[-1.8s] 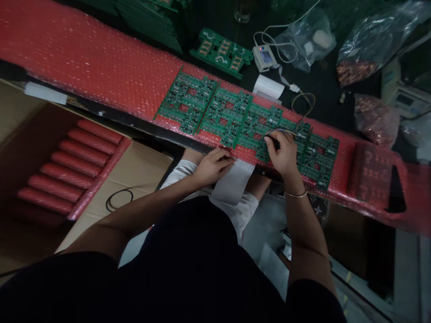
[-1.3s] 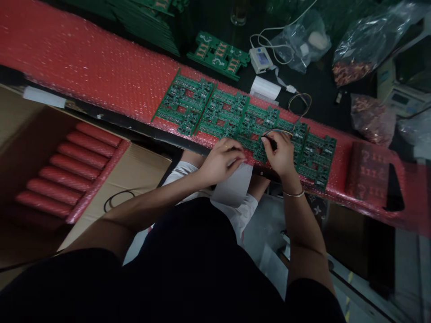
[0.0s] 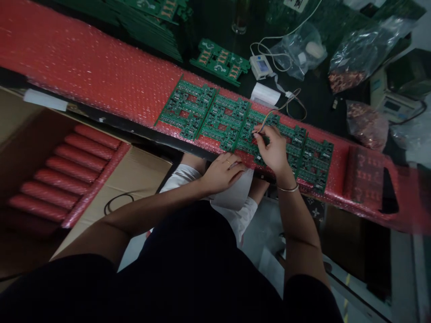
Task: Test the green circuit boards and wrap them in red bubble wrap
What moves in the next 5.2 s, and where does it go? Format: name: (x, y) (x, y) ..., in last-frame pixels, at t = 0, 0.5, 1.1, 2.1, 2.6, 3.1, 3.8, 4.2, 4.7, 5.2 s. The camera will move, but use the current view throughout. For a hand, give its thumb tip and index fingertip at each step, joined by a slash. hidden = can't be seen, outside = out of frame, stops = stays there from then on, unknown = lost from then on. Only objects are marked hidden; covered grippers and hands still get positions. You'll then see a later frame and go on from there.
left hand: (243, 172)/(245, 167) (239, 173)/(240, 169) (237, 172)/(239, 170) (233, 174)/(238, 170) (233, 176)/(240, 170) (234, 173)/(237, 170) (233, 174)/(235, 174) (234, 124)/(235, 127) (248, 121)/(250, 127) (250, 122)/(251, 126)

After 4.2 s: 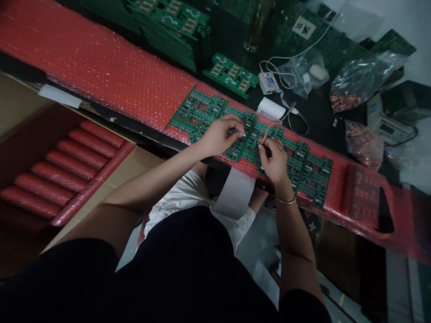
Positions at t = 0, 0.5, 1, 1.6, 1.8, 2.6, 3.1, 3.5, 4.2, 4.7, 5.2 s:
test probe with thin cable: (264, 140) (263, 139) (263, 140) (271, 139) (266, 118) (249, 107) stops
left hand: (243, 135)/(243, 138) (254, 132)/(256, 138) (256, 133)/(257, 137) (245, 137)/(256, 135) (239, 170)/(244, 168) (232, 183)/(234, 181) (238, 183)/(239, 182) (238, 182)/(238, 183) (241, 184)/(241, 186) (238, 122)/(239, 126) (237, 123)/(238, 127)
right hand: (260, 146)/(257, 146) (259, 145)/(259, 144) (259, 146)/(259, 144) (267, 139)/(266, 138) (264, 120)/(263, 120) (246, 110)/(249, 114) (245, 110)/(246, 113) (245, 111)/(245, 112) (246, 111)/(245, 111) stops

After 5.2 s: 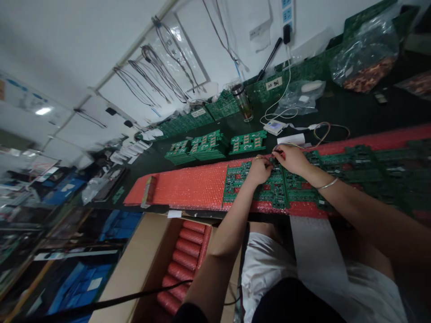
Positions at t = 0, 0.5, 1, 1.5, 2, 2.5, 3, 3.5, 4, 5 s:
test probe with thin cable: (275, 149) (277, 149) (278, 180) (277, 179) (278, 179) (278, 180) (277, 179) (275, 177) (263, 173) (263, 175)
left hand: (271, 167)/(274, 169) (265, 177)/(275, 169) (258, 197)/(266, 187) (305, 227)/(307, 226) (314, 224)/(316, 226) (297, 217)/(301, 219) (274, 196)/(278, 197) (284, 208)/(282, 200) (283, 210)/(283, 201) (322, 225)/(322, 225)
right hand: (274, 153)/(272, 153) (273, 156)/(274, 158) (274, 182)/(275, 184) (274, 183)/(274, 184) (274, 183)/(275, 183) (274, 183)/(275, 184) (275, 183)/(275, 183) (271, 180)/(273, 183) (264, 179)/(261, 179) (263, 180)/(265, 181)

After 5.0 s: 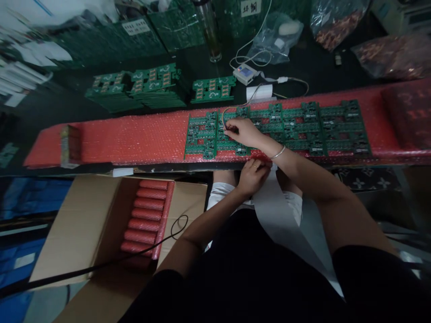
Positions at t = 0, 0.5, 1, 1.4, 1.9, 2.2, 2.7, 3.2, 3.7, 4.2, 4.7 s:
test probe with thin cable: (226, 127) (225, 127) (233, 118) (234, 117) (236, 109) (219, 105) (206, 107) (207, 106) (207, 106) (207, 104) (210, 104)
left hand: (268, 169)/(268, 170) (240, 151)/(243, 153) (222, 124)/(224, 127) (222, 125)/(224, 127) (224, 132)/(226, 125) (217, 139)/(208, 126) (223, 151)/(215, 137) (266, 168)/(267, 168) (271, 169)/(270, 171) (217, 135)/(221, 136) (203, 123)/(207, 125)
right hand: (225, 132)/(227, 134) (226, 129)/(226, 130) (231, 122)/(230, 123) (231, 122)/(230, 123) (230, 110)/(233, 112) (212, 107)/(215, 106) (205, 110)/(206, 113) (205, 108)/(206, 110) (206, 109)/(207, 111) (205, 107)/(205, 110) (207, 108)/(210, 111)

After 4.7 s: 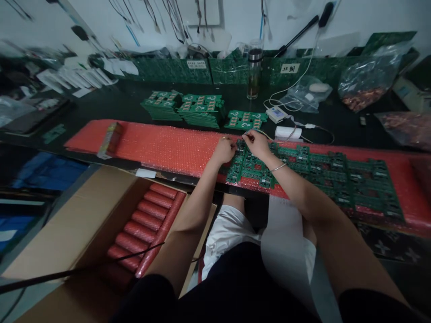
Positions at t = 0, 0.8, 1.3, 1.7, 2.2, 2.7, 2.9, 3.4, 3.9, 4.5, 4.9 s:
test probe with thin cable: (246, 134) (236, 156) (237, 155) (236, 156) (234, 157) (234, 156) (234, 156) (237, 150) (236, 152) (226, 151) (225, 153)
left hand: (234, 147)/(237, 150) (216, 146)/(222, 141) (215, 160)/(219, 157) (219, 168)/(224, 166) (279, 202)/(281, 203) (296, 210)/(298, 210) (298, 212)/(298, 213) (230, 175)/(232, 176) (230, 174)/(232, 175) (236, 183)/(236, 178) (236, 183)/(236, 178)
right hand: (243, 136)/(244, 139) (233, 159)/(235, 162) (233, 162)/(233, 161) (231, 163)/(233, 161) (231, 162)/(234, 162) (231, 161)/(236, 163) (232, 161)/(236, 163) (234, 154)/(235, 157) (233, 155)/(236, 158) (224, 155)/(221, 156) (223, 157)/(219, 159)

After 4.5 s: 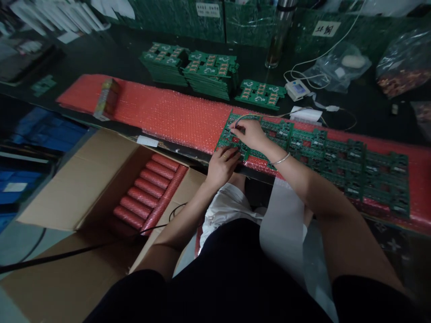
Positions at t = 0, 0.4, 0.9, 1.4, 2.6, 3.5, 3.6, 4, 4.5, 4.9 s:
test probe with thin cable: (234, 125) (233, 127) (231, 126) (231, 126) (252, 122) (251, 123) (252, 124) (276, 90) (285, 123) (285, 123)
left hand: (242, 161)/(242, 155) (241, 161)/(242, 155) (260, 179)/(261, 172) (275, 190)/(280, 182) (244, 146)/(245, 148) (225, 124)/(230, 119) (227, 128)/(233, 124) (239, 130)/(236, 125) (360, 170)/(365, 159) outside
right hand: (232, 130)/(228, 130) (230, 132)/(226, 133) (230, 132)/(230, 131) (231, 131)/(232, 132) (249, 125)/(249, 125) (248, 126)/(249, 127) (248, 127)/(248, 127) (268, 91)/(271, 90) (429, 137)/(428, 138) outside

